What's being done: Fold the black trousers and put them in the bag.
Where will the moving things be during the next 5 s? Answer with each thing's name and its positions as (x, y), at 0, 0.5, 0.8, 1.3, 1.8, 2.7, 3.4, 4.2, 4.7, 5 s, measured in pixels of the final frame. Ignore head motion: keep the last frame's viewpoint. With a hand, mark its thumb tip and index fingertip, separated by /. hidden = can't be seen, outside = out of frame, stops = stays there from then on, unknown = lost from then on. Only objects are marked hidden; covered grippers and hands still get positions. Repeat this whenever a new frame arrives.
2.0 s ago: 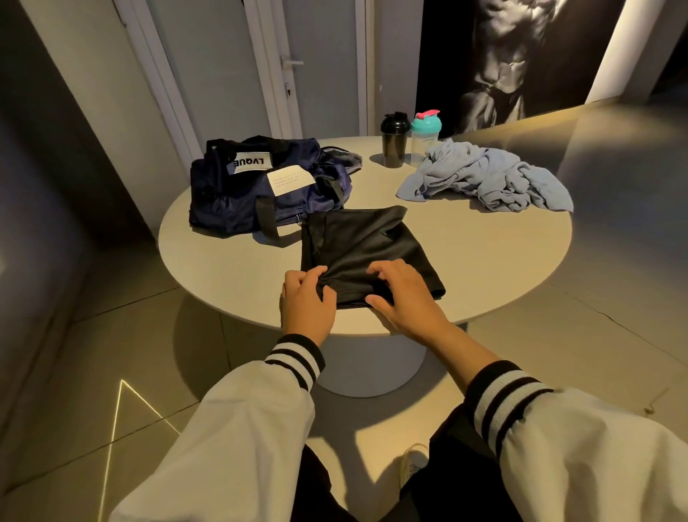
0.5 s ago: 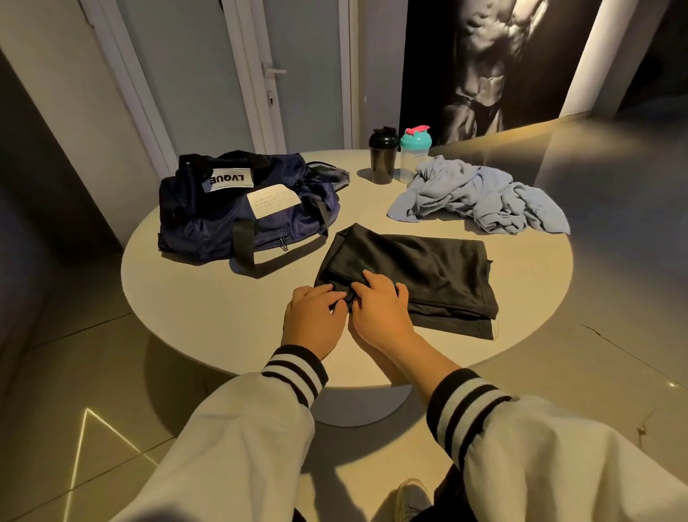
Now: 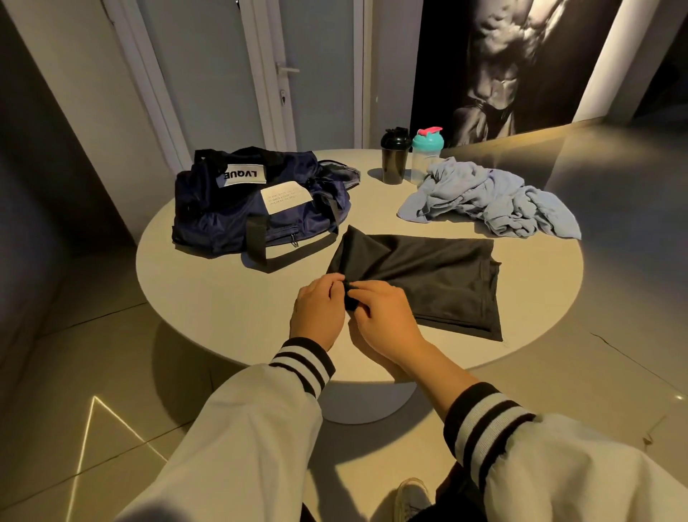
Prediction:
black trousers: (419, 278) (423, 278) (415, 280) (414, 283) (405, 284) (368, 277) (360, 285) (385, 290) (414, 302) (414, 311)
left hand: (332, 279)/(342, 274) (338, 284)/(337, 267) (320, 291)/(326, 281) (331, 288)/(327, 269) (319, 295)/(320, 280) (378, 318)/(371, 301) (361, 340)/(376, 339) (385, 345)/(387, 327) (414, 380)/(410, 341) (390, 368)/(405, 353)
right hand: (360, 306)/(348, 294) (369, 307)/(365, 287) (366, 316)/(354, 302) (362, 319)/(344, 300) (364, 315)/(352, 303) (405, 324)/(387, 314) (398, 332)/(390, 321) (410, 341)/(400, 324) (437, 383)/(428, 341) (445, 366)/(429, 339)

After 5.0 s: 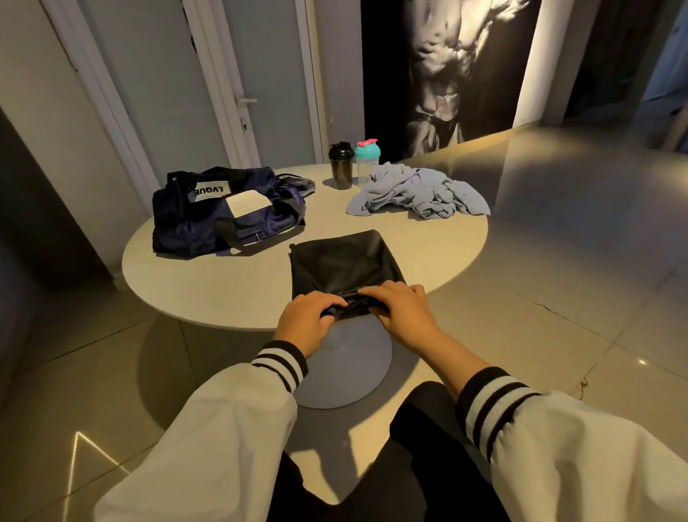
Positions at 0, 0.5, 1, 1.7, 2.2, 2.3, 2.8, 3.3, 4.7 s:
black trousers: (346, 269) (341, 261) (332, 241) (326, 239) (328, 250) (330, 250) (333, 250) (332, 250) (343, 241)
left hand: (333, 313)/(343, 301) (326, 255)/(327, 253) (307, 242)/(305, 230) (299, 241)/(287, 225) (304, 248)/(292, 225) (306, 249)/(294, 229) (302, 255)/(306, 248) (308, 250)/(296, 237) (327, 268)/(329, 260)
right hand: (371, 304)/(359, 288) (364, 245)/(362, 249) (355, 213)/(354, 221) (365, 243)/(356, 244) (366, 249)/(365, 228) (366, 250)/(366, 229) (351, 253)/(349, 249) (349, 251)/(346, 245) (349, 269)/(343, 260)

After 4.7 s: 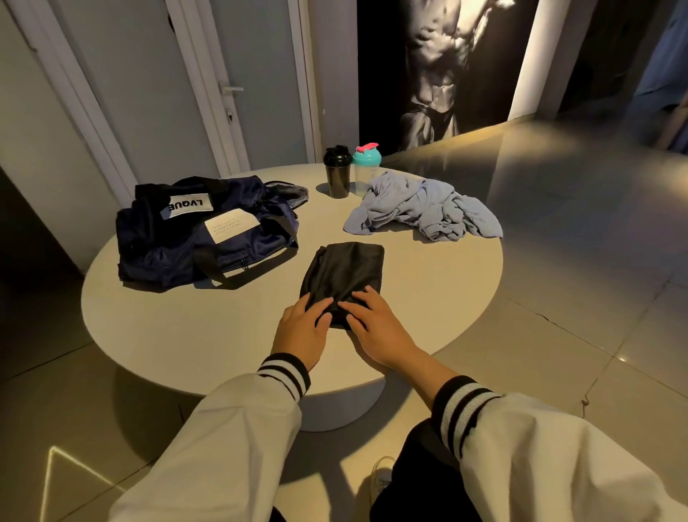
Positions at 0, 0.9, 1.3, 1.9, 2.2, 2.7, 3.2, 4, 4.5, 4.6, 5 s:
black trousers: (344, 278) (332, 299) (332, 307) (331, 300) (325, 303) (302, 253) (247, 169) (199, 206) (203, 220) (203, 218) (186, 214)
left hand: (325, 312)/(328, 299) (339, 342)/(338, 323) (316, 302)/(316, 292) (314, 289)/(295, 285) (302, 291)/(293, 274) (282, 242)/(280, 229) (229, 169)/(222, 177) (167, 235)/(182, 234) (173, 236)/(177, 247) (167, 233)/(167, 245) (160, 224)/(172, 216)
right hand: (351, 314)/(343, 300) (348, 348)/(346, 317) (355, 306)/(347, 292) (351, 288)/(371, 264) (342, 292)/(339, 281) (323, 243)/(317, 229) (274, 161)/(267, 143) (202, 199)/(214, 190) (213, 228)/(221, 215) (217, 226)/(224, 212) (189, 223)/(187, 205)

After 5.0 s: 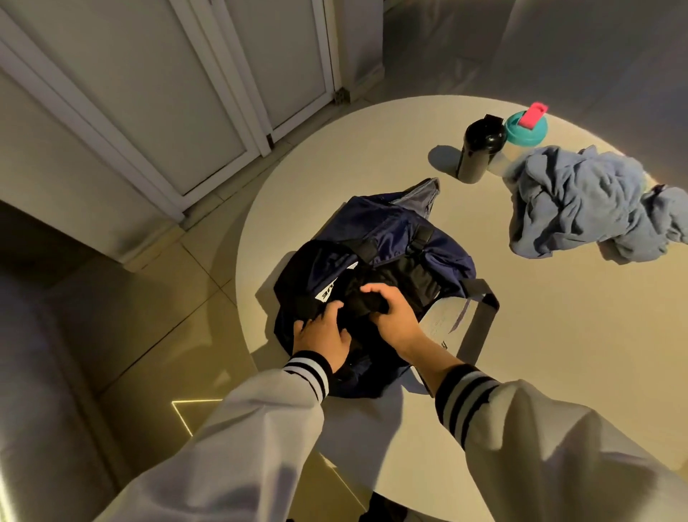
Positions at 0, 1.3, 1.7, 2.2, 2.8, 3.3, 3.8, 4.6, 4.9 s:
black trousers: (363, 305) (378, 291) (379, 287) (376, 292) (406, 305) (402, 310) (400, 316) hidden hidden
navy duffel bag: (368, 285) (363, 287) (363, 287) (355, 299) (379, 295) (374, 297) (366, 297) (372, 296) (376, 288)
left hand: (342, 328)/(339, 303) (378, 327)/(374, 303) (370, 329)/(366, 303) (370, 341)/(359, 306) (394, 335)/(394, 303) (394, 338)/(387, 333) (394, 339)/(395, 333) (346, 278)/(360, 271) (335, 271)/(344, 262)
right hand: (377, 321)/(361, 293) (389, 310)/(401, 299) (380, 308)/(386, 295) (378, 324)/(379, 307) (423, 333)/(413, 323) (451, 328)/(436, 311) (430, 310)/(441, 289) (410, 302)/(411, 271) (394, 276)/(401, 249)

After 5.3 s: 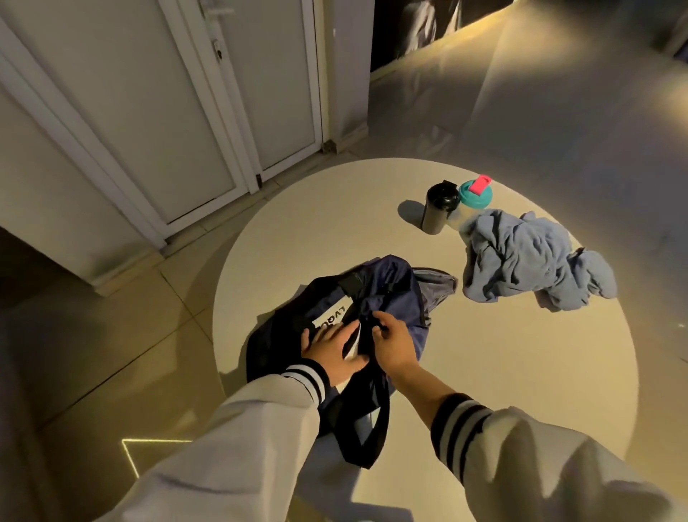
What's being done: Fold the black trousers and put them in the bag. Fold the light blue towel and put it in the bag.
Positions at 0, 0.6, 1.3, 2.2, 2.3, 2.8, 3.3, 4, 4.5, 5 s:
light blue towel: (493, 257) (493, 257) (498, 260) (501, 326) (496, 330) (507, 374) (511, 412) (505, 398) (495, 413) (480, 402)
left hand: (363, 351)/(357, 321) (485, 335)/(486, 320) (534, 297)/(524, 280) (519, 371)/(510, 384) (515, 386)/(504, 394) (521, 463)/(504, 440) (553, 520)/(523, 499) (524, 503)/(531, 494) (554, 509)/(531, 488) (523, 479)/(508, 448)
right hand: (376, 328)/(375, 313) (513, 331)/(501, 320) (553, 299)/(551, 283) (535, 380)/(515, 361) (522, 391)/(507, 372) (537, 456)/(526, 447) (552, 477)/(550, 448) (524, 460)/(525, 424) (540, 457)/(526, 441) (538, 454)/(525, 436)

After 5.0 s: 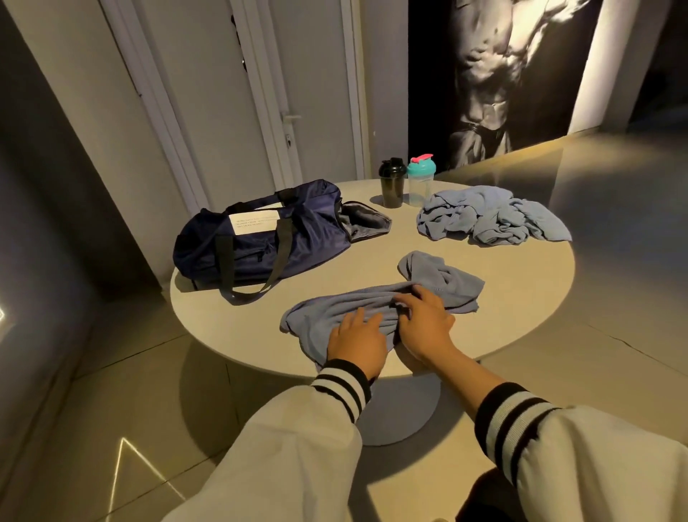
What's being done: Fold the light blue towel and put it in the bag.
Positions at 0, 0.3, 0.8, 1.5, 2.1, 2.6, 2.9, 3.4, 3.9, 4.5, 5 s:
light blue towel: (385, 306) (401, 303) (384, 308) (377, 314) (384, 309) (370, 309) (378, 307) (376, 308) (381, 308) (390, 309) (382, 308)
left hand: (385, 337)/(379, 311) (398, 337)/(408, 316) (368, 332)/(361, 305) (340, 328)/(323, 307) (328, 316)/(322, 296) (294, 305)/(284, 281) (324, 322)/(317, 300) (317, 323)/(312, 305) (326, 320)/(326, 309) (352, 320)/(352, 300) (297, 307)/(307, 294)
right hand: (403, 310)/(395, 296) (418, 305)/(416, 295) (389, 299)/(387, 291) (385, 324)/(389, 313) (355, 319)/(351, 326) (346, 323)/(343, 321) (342, 324)/(345, 309) (348, 317)/(343, 320) (336, 323)/(339, 309) (358, 307)/(355, 286) (338, 322)/(338, 309)

